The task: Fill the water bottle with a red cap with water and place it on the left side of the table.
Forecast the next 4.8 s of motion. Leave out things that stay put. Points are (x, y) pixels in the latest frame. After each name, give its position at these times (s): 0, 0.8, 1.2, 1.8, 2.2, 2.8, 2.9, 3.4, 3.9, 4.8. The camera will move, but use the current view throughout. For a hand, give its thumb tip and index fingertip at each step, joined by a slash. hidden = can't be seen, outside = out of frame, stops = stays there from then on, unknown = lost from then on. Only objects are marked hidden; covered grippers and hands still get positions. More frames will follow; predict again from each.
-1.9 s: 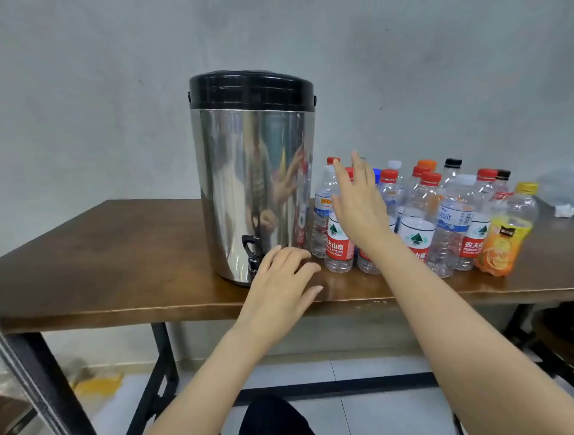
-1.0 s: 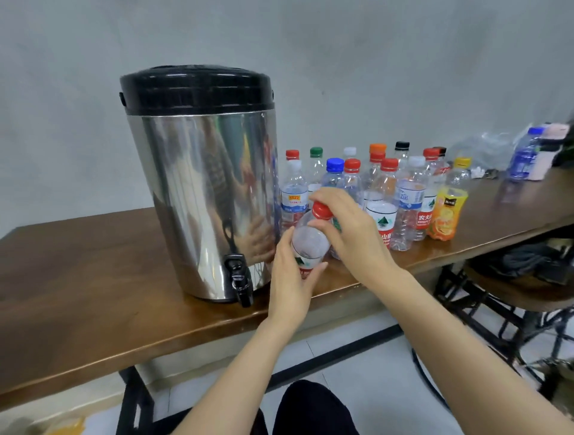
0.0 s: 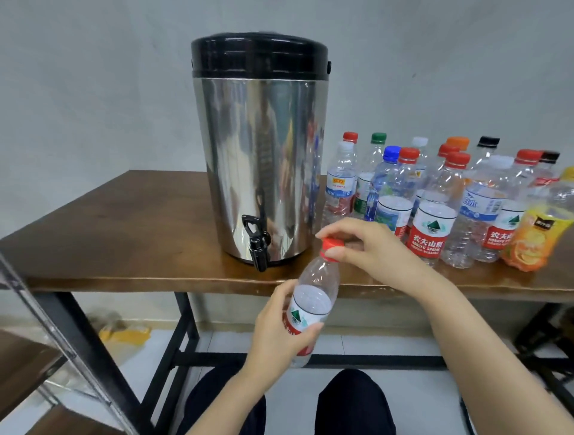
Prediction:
clear water bottle with red and white label: (312, 300) (265, 338) (256, 328) (260, 319) stops
red bottle cap: (333, 248) (331, 263) (325, 262) (313, 260) stops
black dispenser tap lever: (254, 225) (254, 225) (254, 225) (253, 225) (253, 245) (259, 249) stops
left hand: (320, 326)/(306, 283) (283, 341)/(263, 310) (274, 330)/(247, 289) (282, 317)/(256, 277) stops
right hand: (325, 256)/(316, 240) (324, 271)/(325, 256) (305, 232)/(300, 223) (250, 223)/(244, 219) (248, 261)/(254, 258) (248, 253)/(266, 254) (250, 252)/(266, 252) (255, 248)/(269, 252) (253, 250)/(266, 249) (252, 254)/(264, 254)

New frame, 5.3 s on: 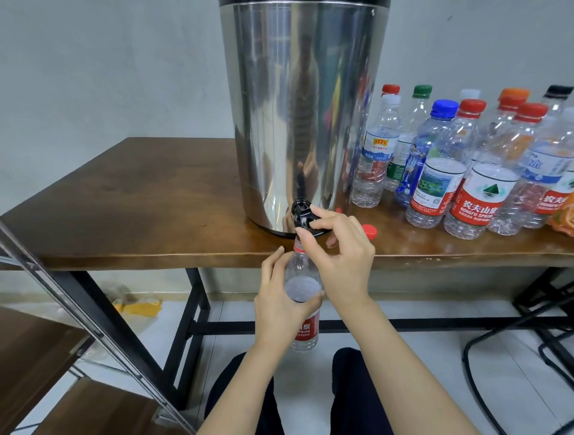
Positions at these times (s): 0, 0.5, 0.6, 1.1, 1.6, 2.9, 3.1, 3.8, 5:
clear water bottle with red and white label: (303, 293) (303, 294) (303, 293) (304, 295) (303, 294) (304, 294) (304, 294) (303, 294) (301, 307)
black dispenser tap lever: (309, 220) (309, 219) (309, 219) (309, 220) (309, 220) (308, 220) (308, 220) (309, 221) (302, 194)
left hand: (329, 292)/(297, 251) (329, 292)/(297, 250) (329, 292)/(298, 251) (329, 292)/(297, 251) (330, 291)/(296, 252) (331, 291)/(298, 252) (329, 291)/(298, 252) (325, 295)/(299, 256) (323, 315)/(305, 272)
right hand: (306, 223)/(312, 226) (305, 225)/(312, 227) (304, 224)/(312, 226) (302, 228)/(311, 226) (303, 227)/(311, 227) (303, 227)/(311, 227) (304, 227)/(312, 227) (311, 231)/(312, 224) (357, 229)/(363, 210)

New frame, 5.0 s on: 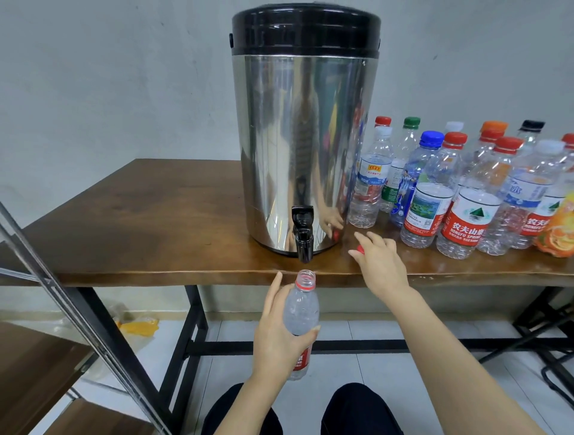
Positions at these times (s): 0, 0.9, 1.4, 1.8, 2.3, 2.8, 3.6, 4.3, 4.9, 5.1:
clear water bottle with red and white label: (301, 323) (251, 326) (227, 328) (217, 326) (188, 304) (165, 196) (182, 173) stops
red bottle cap: (361, 250) (249, 266) (224, 276) (210, 274) (169, 244) (151, 136) (172, 124) stops
left hand: (323, 331)/(305, 289) (277, 330)/(251, 280) (253, 331)/(227, 282) (241, 328)/(219, 276) (220, 296)/(177, 253) (188, 185)/(144, 153) (199, 197)/(162, 166) (373, 224)/(375, 206) (385, 235)/(382, 220) (383, 235)/(380, 218)
right hand: (354, 248)/(360, 230) (250, 267)/(235, 254) (215, 284)/(223, 264) (215, 277)/(205, 262) (193, 241)/(201, 221) (206, 248)/(215, 235) (211, 246)/(213, 242) (402, 231)/(402, 212) (433, 163)/(455, 124) (424, 164)/(445, 129)

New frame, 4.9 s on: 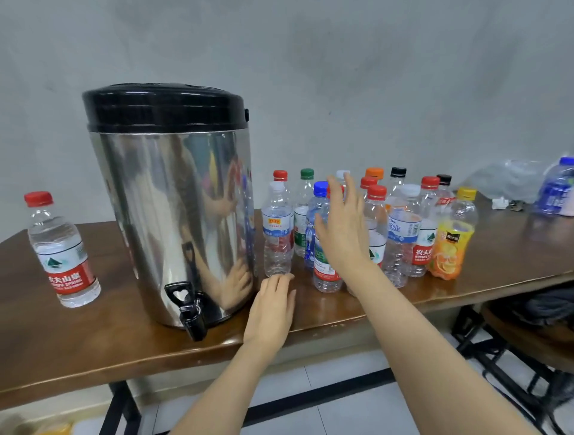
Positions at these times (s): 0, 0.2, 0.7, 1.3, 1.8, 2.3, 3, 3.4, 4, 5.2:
clear water bottle with red and green landscape label: (328, 247) (328, 247) (311, 265) (232, 395) (223, 404) (206, 423) (212, 393) stops
red bottle cap: (334, 190) (334, 190) (315, 209) (238, 351) (221, 365) (260, 318) hidden hidden hidden hidden
black dispenser tap lever: (179, 293) (179, 293) (179, 293) (179, 293) (179, 293) (179, 293) (180, 292) (184, 300) (186, 323) (191, 318)
left hand: (292, 288)/(290, 271) (290, 288)/(287, 270) (301, 293)/(283, 263) (257, 416)/(223, 359) (244, 417)/(216, 366) (222, 401)/(190, 366) (226, 379)/(192, 342) stops
right hand: (320, 214)/(330, 178) (316, 214)/(327, 181) (295, 239)/(312, 195) (218, 345)/(251, 341) (218, 366)/(207, 347) (256, 323)/(259, 305) (165, 296)/(170, 274) (179, 301)/(181, 300) (162, 333)/(190, 328) (181, 331)/(196, 325)

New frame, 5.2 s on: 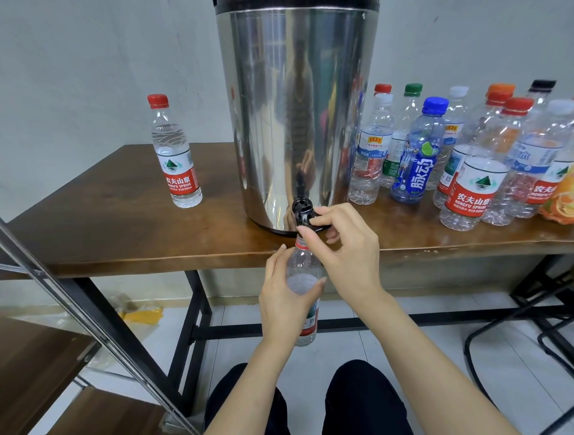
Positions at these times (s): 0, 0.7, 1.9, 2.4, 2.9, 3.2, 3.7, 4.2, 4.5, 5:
right hand: (304, 225)/(313, 224) (304, 224)/(312, 223) (313, 222)/(315, 219) (318, 220)/(318, 218) stops

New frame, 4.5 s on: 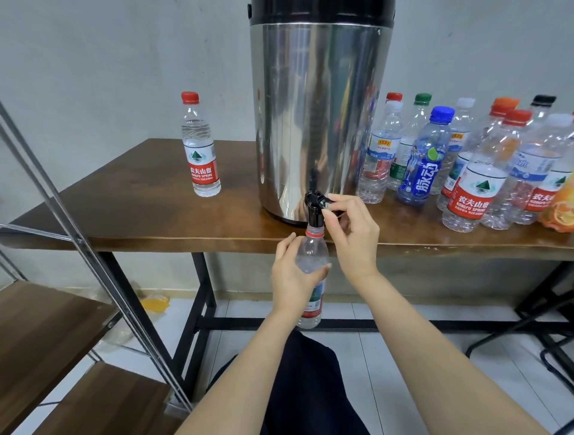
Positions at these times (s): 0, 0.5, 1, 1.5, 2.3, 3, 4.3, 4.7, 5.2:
clear water bottle with red and green landscape label: (312, 276) (315, 276) (318, 276) (316, 277) (315, 274) (318, 278) (283, 285) (237, 269) (149, 172)
red bottle cap: hidden hidden hidden hidden hidden (358, 229) (298, 222) (241, 209) (131, 110)
black dispenser tap lever: (322, 202) (324, 202) (324, 204) (325, 203) (323, 204) (317, 182) stops
left hand: (329, 264)/(303, 235) (332, 261)/(303, 234) (332, 258)/(303, 235) (330, 262)/(302, 235) (332, 267)/(316, 241) (338, 273)/(322, 250) (311, 286)/(286, 239) (264, 259)/(238, 216) (165, 146)/(125, 124)
right hand: (327, 209)/(327, 211) (329, 208)/(331, 209) (329, 208)/(331, 209) (329, 208)/(330, 209) (327, 210)/(330, 208) (359, 214)/(362, 203) (264, 242)/(292, 220) (206, 176)/(251, 203) (214, 218)/(226, 214)

